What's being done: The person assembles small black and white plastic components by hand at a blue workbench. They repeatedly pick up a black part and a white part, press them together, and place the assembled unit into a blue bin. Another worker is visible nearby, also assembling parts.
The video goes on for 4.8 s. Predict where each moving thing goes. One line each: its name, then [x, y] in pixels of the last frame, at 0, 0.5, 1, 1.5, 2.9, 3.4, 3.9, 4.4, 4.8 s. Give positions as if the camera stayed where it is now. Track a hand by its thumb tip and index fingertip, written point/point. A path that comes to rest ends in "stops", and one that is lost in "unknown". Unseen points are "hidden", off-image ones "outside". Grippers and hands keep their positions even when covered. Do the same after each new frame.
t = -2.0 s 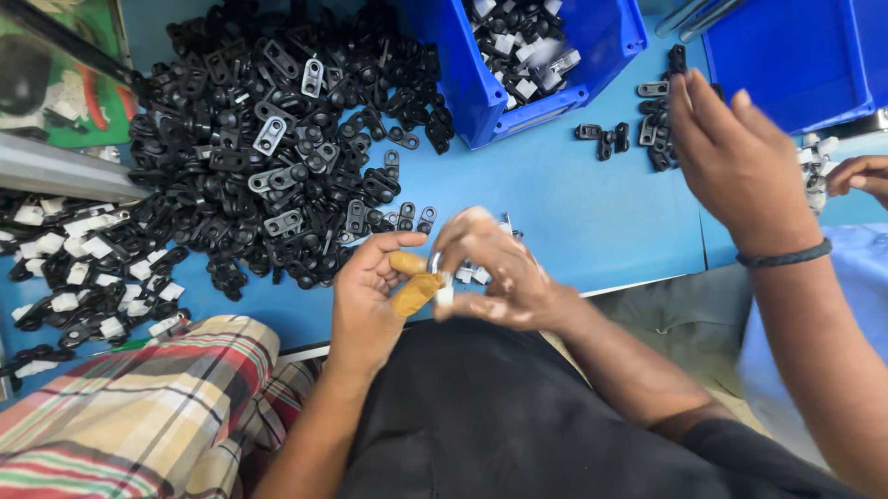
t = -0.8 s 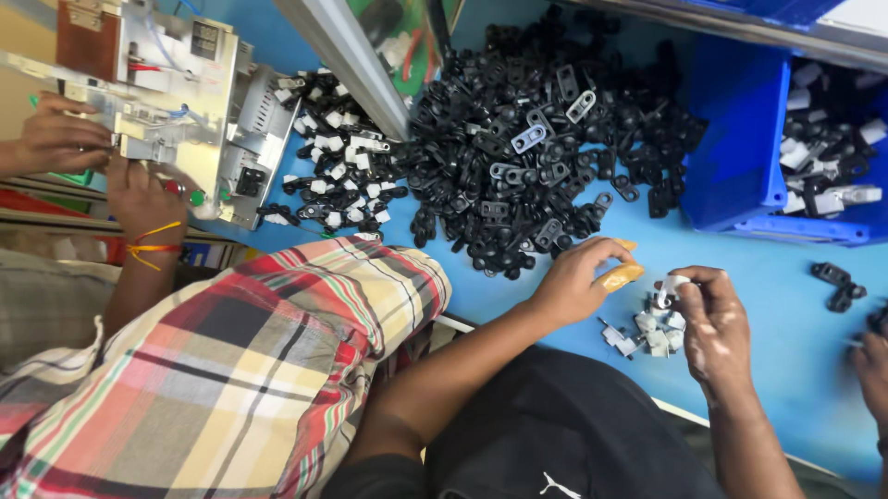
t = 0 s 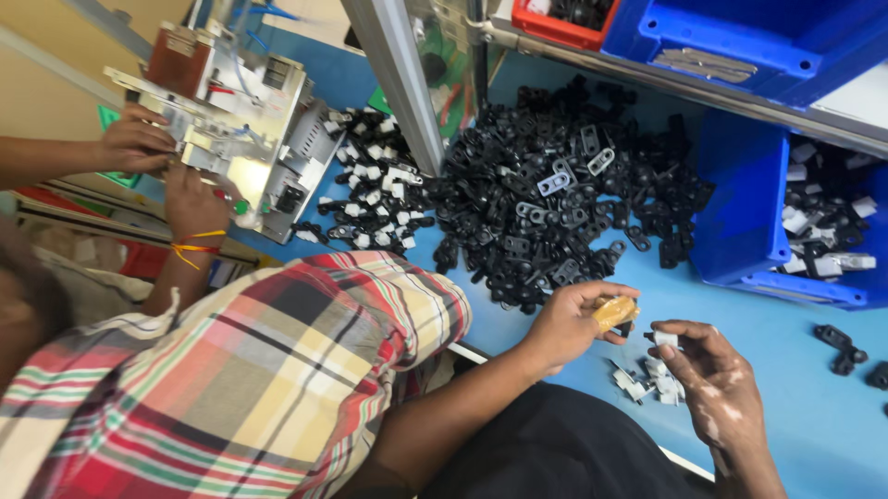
black oblong plastic part: [623, 324] [627, 323] [625, 322] [635, 336] [669, 325] [661, 336] [678, 324] [657, 320] [666, 312]
white plastic block with metal pin: [665, 340] [662, 336] [657, 330] [670, 329] [686, 324] [679, 331] [699, 336] [695, 330] [706, 328]
left hand: [614, 320]/[637, 294] [603, 325]/[639, 296] [608, 319]/[636, 293] [626, 322]/[641, 315] [653, 338]/[669, 311] [657, 320]/[657, 297] [657, 337]/[659, 305] [635, 320]/[628, 305] [632, 316]/[626, 295]
right hand: [661, 351]/[661, 332] [660, 350]/[661, 329] [657, 343]/[656, 323] [670, 342]/[683, 314] [681, 334]/[692, 312] [668, 341]/[691, 323] [672, 347]/[709, 328] [659, 326]/[677, 320] [663, 324]/[685, 310]

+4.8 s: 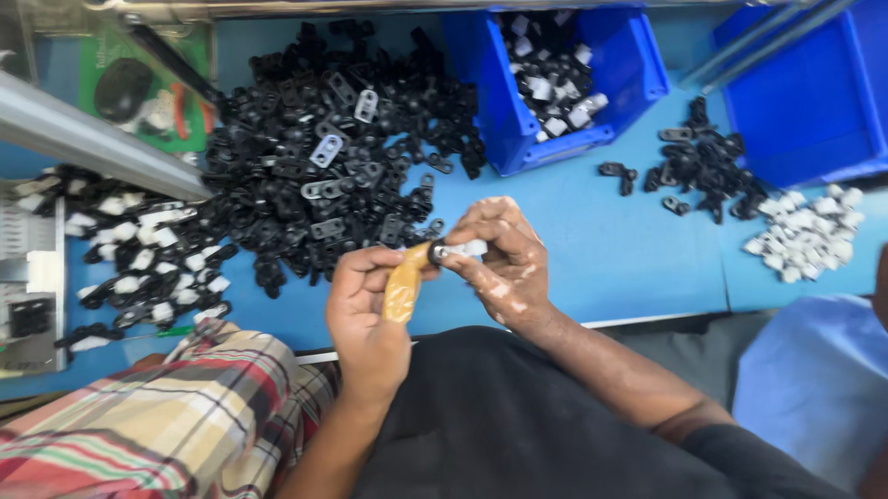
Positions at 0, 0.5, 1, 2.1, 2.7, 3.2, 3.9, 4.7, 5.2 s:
black oblong plastic part: [436, 254] [450, 272] [455, 273] hidden hidden hidden hidden hidden hidden
white plastic block with metal pin: [472, 249] [440, 304] [454, 296] hidden hidden hidden hidden hidden hidden
black oblong plastic part: hidden hidden hidden [413, 227] [429, 256] [437, 265] [450, 262] [442, 276] [473, 276]
white plastic block with metal pin: hidden hidden hidden [477, 244] [470, 283] [466, 252] [460, 254] [458, 263] [501, 292]
left hand: [408, 275]/[393, 258] [429, 281]/[418, 256] [417, 277]/[411, 254] [414, 245]/[408, 218] [410, 253]/[419, 235] [426, 256]/[445, 248] [446, 273]/[443, 242] [427, 264]/[422, 247] [452, 282]/[437, 250]
right hand: [439, 266]/[447, 243] [429, 319]/[452, 283] [434, 320]/[466, 280] [484, 262]/[466, 237] [473, 297]/[463, 280] [475, 261]/[471, 242] [460, 269]/[461, 239] [451, 275]/[472, 250] [467, 292]/[482, 281]

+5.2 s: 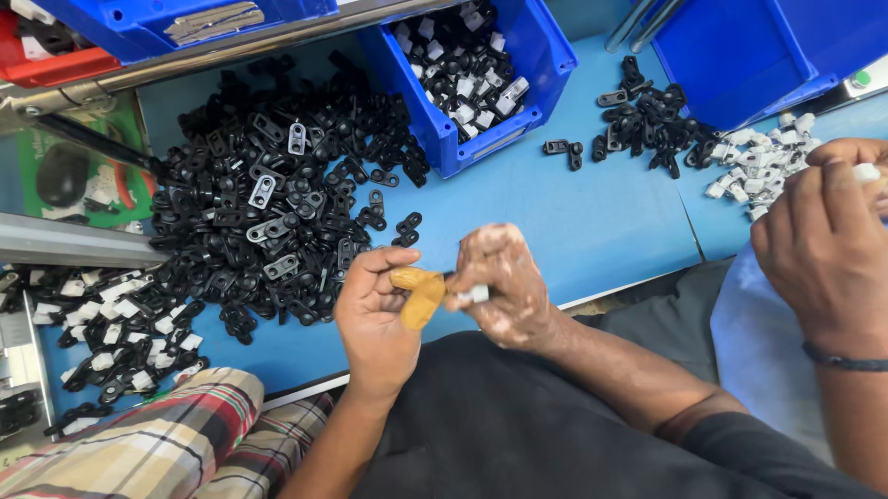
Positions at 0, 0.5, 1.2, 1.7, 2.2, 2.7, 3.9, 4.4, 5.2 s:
black oblong plastic part: [447, 283] [443, 254] [465, 264] [476, 255] hidden hidden hidden hidden hidden
white plastic block with metal pin: [476, 294] [482, 260] [465, 288] [479, 284] hidden hidden hidden hidden hidden
black oblong plastic part: [405, 240] [405, 240] hidden hidden hidden [397, 238] [424, 273] [438, 268] [446, 273]
white plastic block with metal pin: hidden hidden hidden hidden hidden hidden [434, 267] [446, 266] [480, 270]
black oblong plastic part: [409, 223] [409, 223] [409, 223] [409, 223] [428, 202] [454, 176] stops
left hand: [427, 292]/[408, 262] [420, 278]/[404, 255] [441, 268]/[436, 237] [469, 274]/[446, 226] [420, 219]/[406, 201] [398, 259]/[389, 232] [425, 289]/[414, 267] [431, 271]/[424, 250] [420, 290]/[397, 267]
right hand: [443, 300]/[454, 287] [453, 272]/[460, 248] [448, 308]/[482, 270] [461, 308]/[489, 261] [514, 189]/[520, 157] [470, 243]/[453, 233] [444, 279]/[432, 253] [441, 288]/[451, 249] [451, 287]/[459, 262]

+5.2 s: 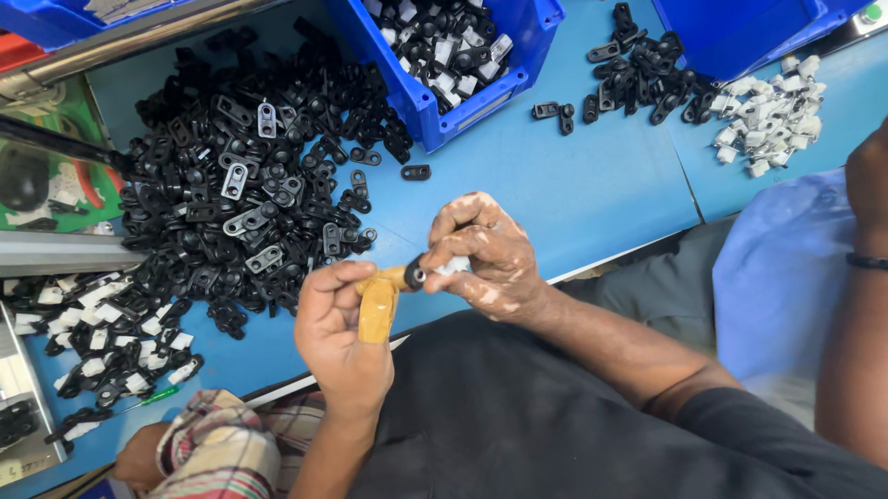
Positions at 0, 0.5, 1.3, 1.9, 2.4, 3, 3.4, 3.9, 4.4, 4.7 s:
black oblong plastic part: [415, 273] [392, 264] [451, 266] hidden hidden hidden hidden hidden hidden hidden
white plastic block with metal pin: [452, 265] [415, 293] [466, 295] hidden hidden hidden hidden hidden hidden hidden
black oblong plastic part: hidden hidden hidden [324, 169] [417, 227] [393, 272] [406, 261] [423, 273] [443, 264] [413, 250]
white plastic block with metal pin: hidden hidden hidden hidden [446, 221] [408, 253] [416, 249] [432, 254] [470, 265] [448, 255]
left hand: [392, 291]/[365, 268] [395, 289]/[362, 259] [423, 282]/[407, 246] [367, 199]/[353, 185] [399, 223]/[410, 216] [387, 254]/[402, 247] [408, 279]/[392, 250] [403, 274]/[392, 240] [430, 276]/[403, 249] [413, 266]/[384, 241]
right hand: [423, 286]/[430, 259] [413, 305]/[422, 259] [465, 316]/[443, 270] [441, 256]/[430, 241] [448, 229]/[435, 210] [430, 260]/[410, 254] [421, 266]/[413, 233] [428, 268]/[440, 241] [436, 292]/[445, 270] [437, 266]/[440, 245]

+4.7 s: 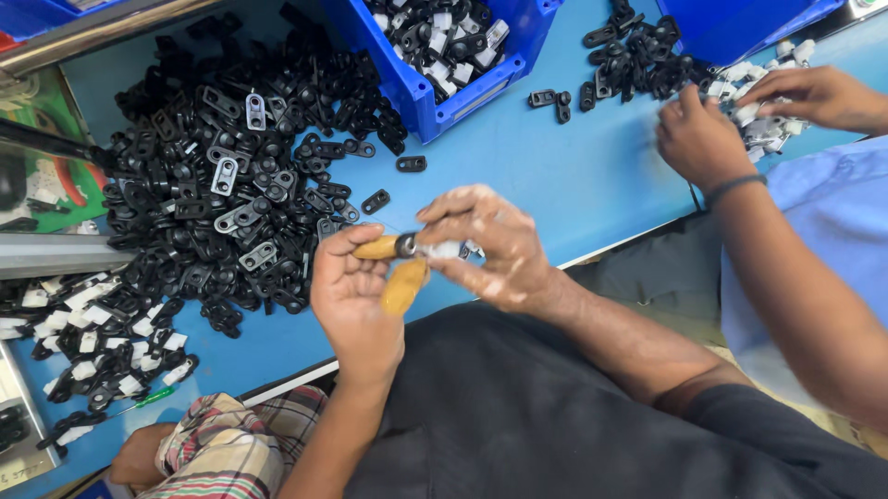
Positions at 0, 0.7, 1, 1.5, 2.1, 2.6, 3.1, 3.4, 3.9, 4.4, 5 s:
black oblong plastic part: [407, 245] [431, 241] [429, 260] hidden hidden hidden hidden hidden hidden hidden hidden
white plastic block with metal pin: [443, 249] [429, 273] [440, 290] hidden hidden hidden hidden hidden hidden hidden hidden
black oblong plastic part: [375, 202] [375, 202] [375, 202] [375, 198] [417, 245] [406, 241] [422, 246] [421, 241] [423, 269] [421, 260] [410, 234]
white plastic block with metal pin: hidden hidden hidden hidden [438, 230] [430, 237] [431, 237] [424, 247] [423, 251] [439, 255] [422, 265]
left hand: [407, 262]/[376, 237] [413, 256]/[395, 232] [409, 259]/[411, 226] [380, 204]/[370, 188] [407, 249]/[414, 224] [399, 251]/[413, 249] [415, 263]/[407, 230] [417, 257]/[406, 231] [401, 254]/[383, 244] [398, 267]/[368, 247] [403, 251]/[377, 228]
right hand: [432, 261]/[434, 240] [421, 285]/[440, 249] [445, 307]/[444, 276] [449, 275]/[432, 249] [437, 240]/[427, 214] [446, 242]/[436, 223] [439, 251]/[438, 222] [431, 267]/[433, 233] [431, 262]/[431, 232] [423, 272]/[423, 243] [427, 282]/[416, 244]

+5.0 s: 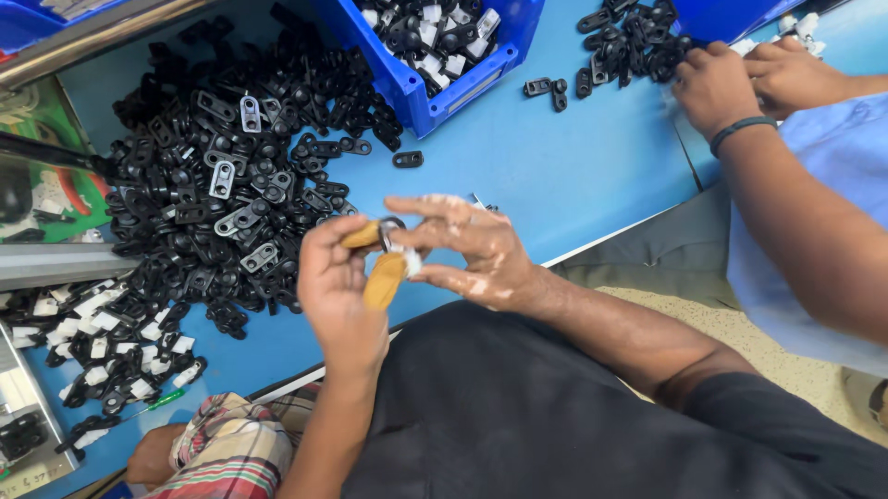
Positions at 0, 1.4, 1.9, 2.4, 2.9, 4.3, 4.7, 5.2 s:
black oblong plastic part: [407, 159] [397, 181] [398, 240] [393, 249] [407, 250] [444, 233] [435, 231] [450, 230]
white plastic block with metal pin: hidden hidden [436, 211] [420, 237] [426, 243] [467, 243] [438, 258] [441, 264]
left hand: [389, 250]/[361, 228] [408, 184]/[386, 169] [391, 243]/[393, 224] [383, 238]/[402, 234] [397, 236]/[416, 239] [418, 251]/[395, 236] [407, 234]/[385, 214] [416, 247]/[406, 220]
right hand: [416, 279]/[401, 242] [478, 240]/[469, 225] [443, 226]/[431, 206] [434, 248]/[420, 214] [442, 251]/[427, 237] [434, 259]/[442, 239] [433, 280]/[433, 239] [424, 287]/[456, 240]

